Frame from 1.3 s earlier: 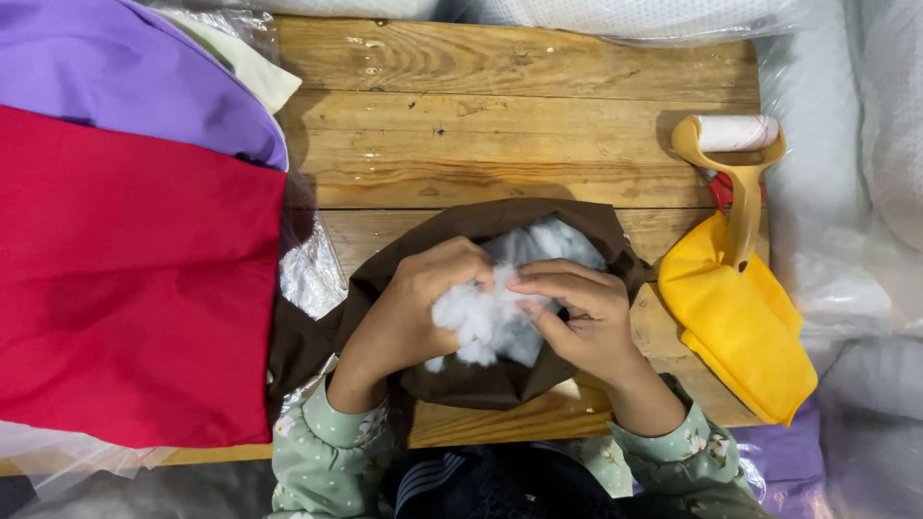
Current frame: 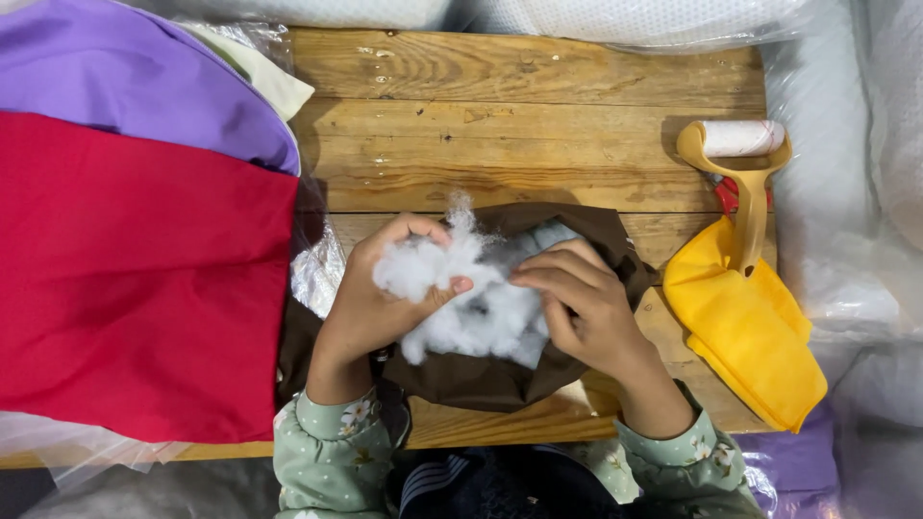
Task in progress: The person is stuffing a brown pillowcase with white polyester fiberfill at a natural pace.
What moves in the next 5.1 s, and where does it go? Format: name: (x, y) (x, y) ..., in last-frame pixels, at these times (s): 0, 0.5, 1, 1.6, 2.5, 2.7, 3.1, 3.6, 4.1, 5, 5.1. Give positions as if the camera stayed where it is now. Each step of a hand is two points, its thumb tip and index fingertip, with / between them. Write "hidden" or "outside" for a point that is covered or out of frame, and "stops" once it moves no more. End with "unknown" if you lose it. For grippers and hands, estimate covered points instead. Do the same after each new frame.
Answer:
clump of white fiberfill: (430, 274) (437, 279) (442, 283) (478, 318) (491, 316) (479, 322) (436, 312) (430, 315) (474, 309) (415, 305) (420, 302)
left hand: (467, 280)/(447, 241) (474, 291)/(458, 246) (475, 297)/(465, 247) (486, 317)/(498, 286) (530, 346)/(530, 267) (500, 303)/(507, 295) (443, 301)/(449, 288) (454, 307)/(461, 282) (488, 330)/(506, 254) (447, 314)/(435, 258) (442, 312)/(441, 256)
right hand: (529, 289)/(504, 284) (552, 292)/(507, 290) (531, 326)/(507, 280) (519, 305)/(514, 302) (523, 315)/(521, 310) (531, 302)/(527, 304) (563, 282)/(561, 291) (529, 316)/(529, 316) (503, 341)/(506, 287) (506, 312)/(477, 309) (492, 328)/(481, 320)

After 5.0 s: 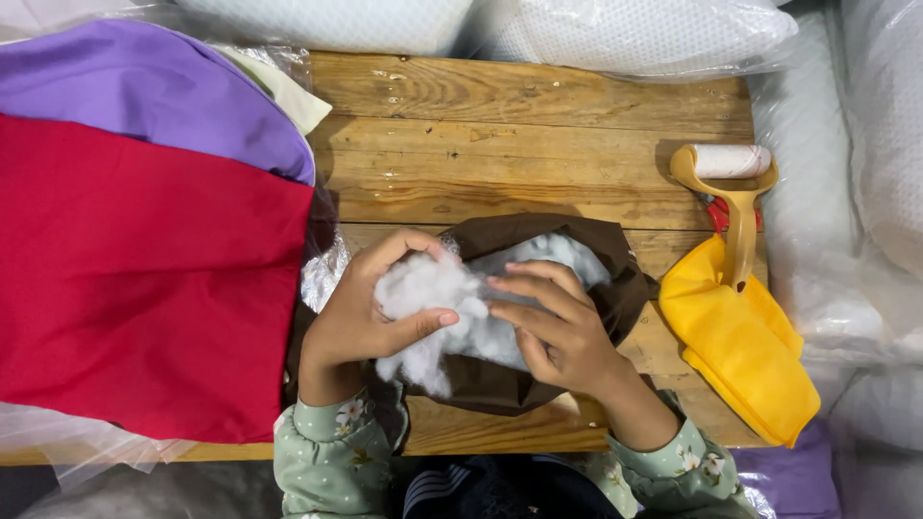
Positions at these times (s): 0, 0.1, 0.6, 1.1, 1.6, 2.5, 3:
clump of white fiberfill: (425, 303) (430, 300) (477, 317) (399, 303) (442, 304) (469, 309) (397, 281)
left hand: (455, 312)/(445, 259) (450, 309)/(451, 256) (504, 319)/(502, 288) (443, 283)/(427, 275) (453, 302)/(460, 254) (497, 317)/(502, 280) (430, 285)/(426, 260)
right hand: (510, 314)/(482, 311) (497, 330)/(485, 323) (506, 326)/(506, 291) (587, 267)/(588, 267) (548, 275)/(538, 266) (521, 305)/(524, 296) (606, 283)/(609, 268)

